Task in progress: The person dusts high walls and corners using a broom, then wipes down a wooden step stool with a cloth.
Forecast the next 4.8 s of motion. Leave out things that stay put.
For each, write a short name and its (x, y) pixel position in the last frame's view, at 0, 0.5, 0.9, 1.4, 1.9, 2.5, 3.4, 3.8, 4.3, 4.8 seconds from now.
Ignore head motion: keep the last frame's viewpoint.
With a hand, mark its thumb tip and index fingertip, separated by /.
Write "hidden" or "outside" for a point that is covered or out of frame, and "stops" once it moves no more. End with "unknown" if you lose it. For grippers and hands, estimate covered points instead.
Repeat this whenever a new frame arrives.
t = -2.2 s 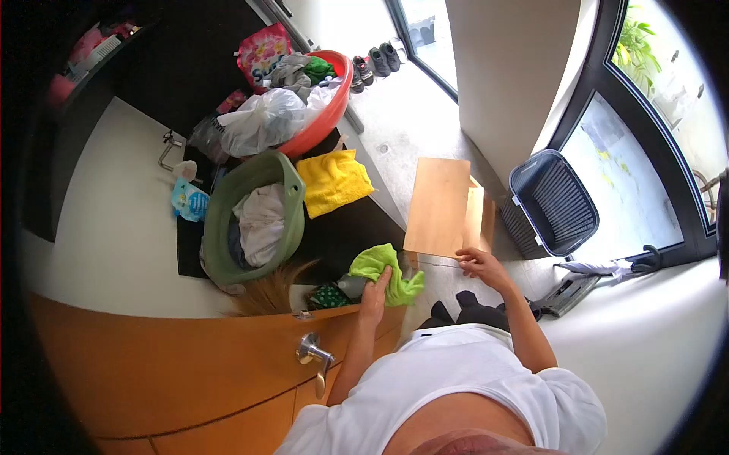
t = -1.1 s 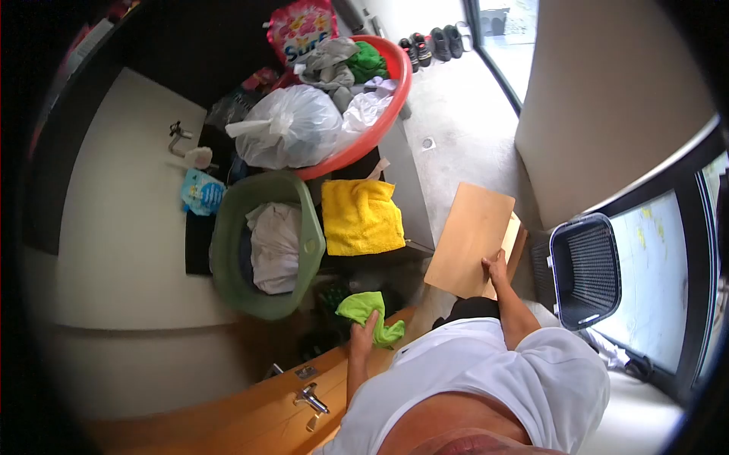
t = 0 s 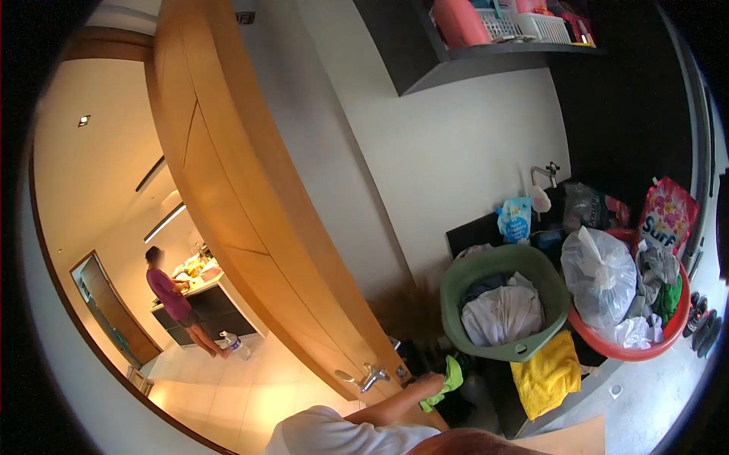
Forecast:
lime green cloth: (447, 381) (431, 405) (416, 425) (398, 446) (382, 451) (512, 447) outside stops
wooden step stool: (566, 440) (563, 447) (560, 453) outside outside outside stops
wooden door with metal handle: (251, 216) (233, 252) (220, 284) (208, 318) (247, 363) (150, 284) stops
straw broom with yellow handle: (408, 318) (408, 318) (408, 318) (408, 318) (408, 318) (408, 318) (408, 312) (400, 314) (380, 304) (343, 290)

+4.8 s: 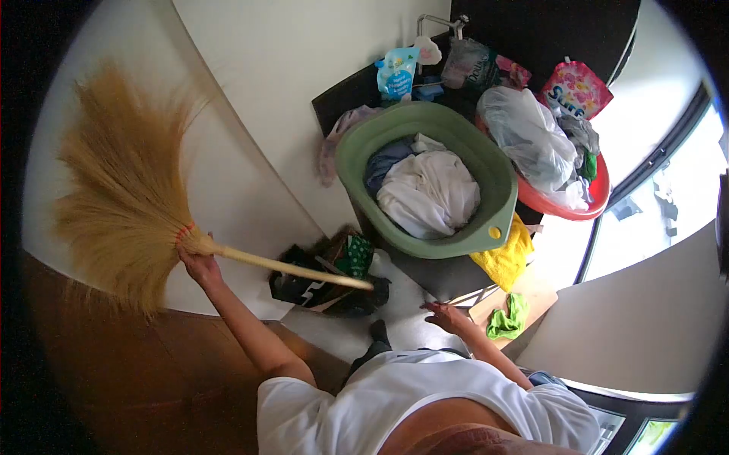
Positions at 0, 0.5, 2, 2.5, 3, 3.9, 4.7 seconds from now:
straw broom with yellow handle: (199, 242) (215, 276) hidden hidden hidden hidden hidden
left hand: (178, 245)/(182, 232) (172, 244)/(183, 228) (211, 362)/(197, 336) (276, 357)/(272, 347) (278, 373)/(276, 365) (291, 361)/(290, 352) (302, 360)/(301, 351)
right hand: (426, 319)/(424, 307) (439, 381)/(432, 340) unknown

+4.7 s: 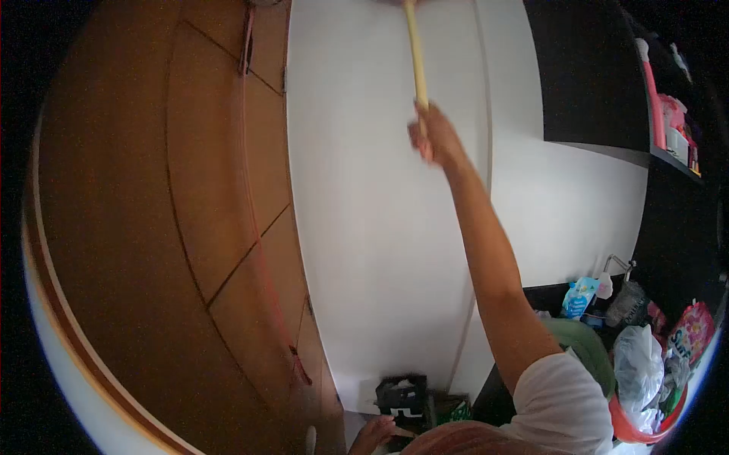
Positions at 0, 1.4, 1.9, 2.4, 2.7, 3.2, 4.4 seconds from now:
wooden door with metal handle: (171, 233) (171, 233) (220, 354) (209, 375) (208, 373) (181, 341) (215, 346)
straw broom with yellow handle: (415, 43) (342, 304) (399, 340) (418, 297) (406, 429) (504, 146) (468, 353)
left hand: (387, 421)/(389, 419) outside (205, 417)/(129, 404) (207, 426)/(133, 406) (205, 429)/(134, 407) (195, 431)/(133, 404) (184, 424)/(130, 397)
right hand: (422, 111)/(417, 119) (409, 413)/(414, 398) outside (434, 439)/(428, 438) outside (555, 345)/(539, 336) outside

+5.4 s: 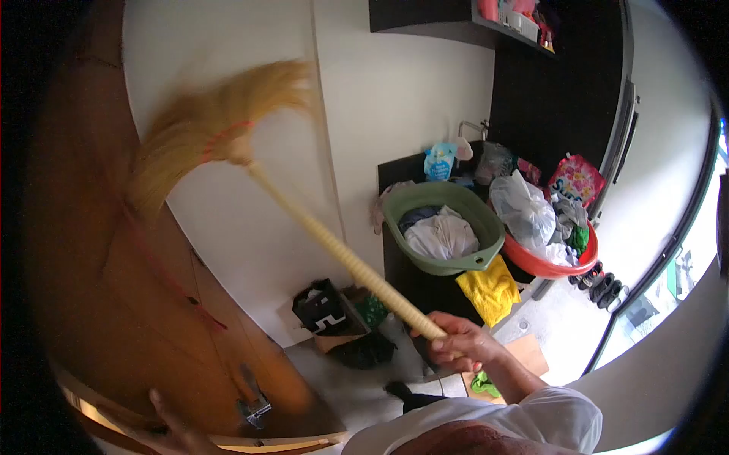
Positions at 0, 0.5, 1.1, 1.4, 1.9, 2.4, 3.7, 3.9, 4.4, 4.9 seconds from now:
wooden door with metal handle: (125, 296) (74, 316) (155, 382) (171, 393) (171, 392) (145, 399) hidden hidden (86, 282) (131, 244)
straw broom with yellow handle: (251, 167) outside (286, 313) (268, 291) (273, 275) (312, 379) (191, 206) (282, 321) (294, 242) (251, 70)
left hand: (141, 394)/(106, 400) (136, 398)/(97, 406) (143, 386)/(98, 406) (142, 386)/(99, 401) (142, 387)/(100, 404) (143, 392)/(99, 413) unknown
right hand: (440, 339)/(421, 327) (395, 70)/(377, 75) (377, 368)/(378, 370) (396, 366)/(393, 366) (325, 322)/(323, 330) (370, 388)/(374, 388) (297, 283)/(301, 300) (370, 365)/(371, 367) (398, 395)/(389, 385) (341, 333)/(331, 324)

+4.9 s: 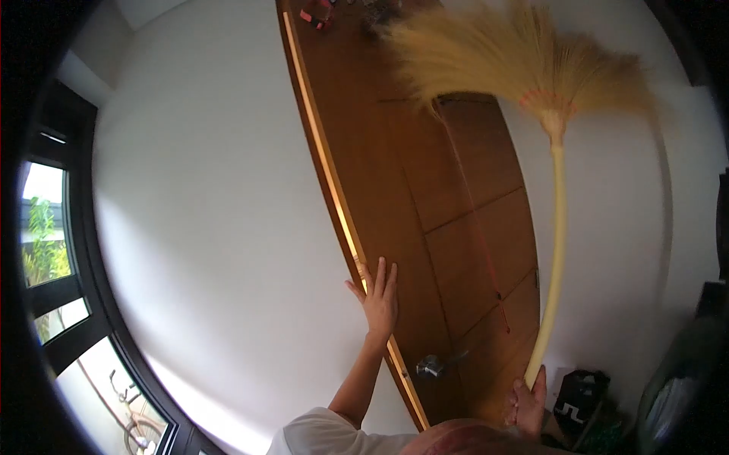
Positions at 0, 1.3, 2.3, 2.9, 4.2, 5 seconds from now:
wooden door with metal handle: (433, 222) (487, 429) stops
straw broom with yellow handle: (557, 142) (170, 60) hidden (70, 193) hidden hidden
left hand: (389, 288)/(393, 266) (246, 444)/(234, 428) outside outside unknown
right hand: (518, 380)/(523, 370) (149, 106)/(160, 108) unknown

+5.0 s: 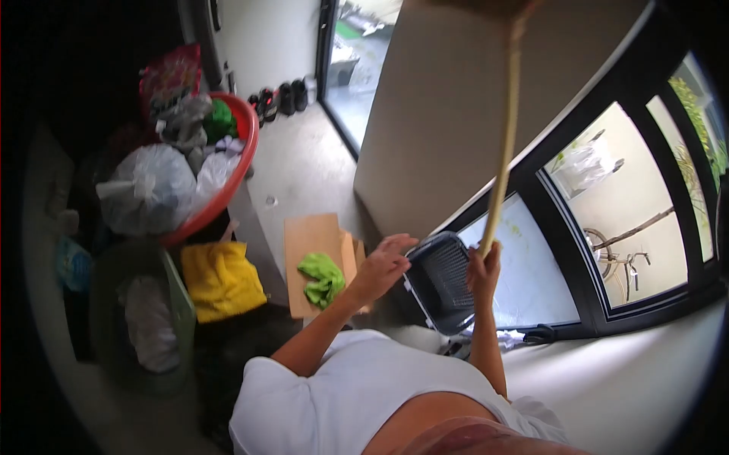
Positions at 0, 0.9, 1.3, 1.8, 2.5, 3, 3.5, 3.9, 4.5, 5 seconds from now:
wooden step stool: (320, 262) (322, 265) (327, 267) (334, 282) (333, 281) (335, 294) (355, 286) stops
straw broom with yellow handle: (515, 57) (457, 164) (485, 112) (490, 101) (501, 83) (517, 95) (511, 83) (484, 102) (360, 123) (318, 95)
left hand: (406, 264)/(413, 245) (293, 295)/(285, 310) (307, 303)/(305, 311) (321, 323)/(318, 328) (318, 328)/(316, 332) (306, 342)/(306, 344) (323, 319)/(303, 320) (338, 279)/(321, 269) (388, 158)/(388, 162) (350, 113)/(346, 114)
right hand: (472, 251)/(478, 250) (450, 300)/(457, 295) (481, 243)/(485, 239) (489, 237)/(492, 232) (489, 231)/(492, 229) (495, 239)/(499, 235) (497, 237)/(501, 232) (497, 245)/(501, 239) (435, 230)/(437, 222) (382, 150)/(388, 150)

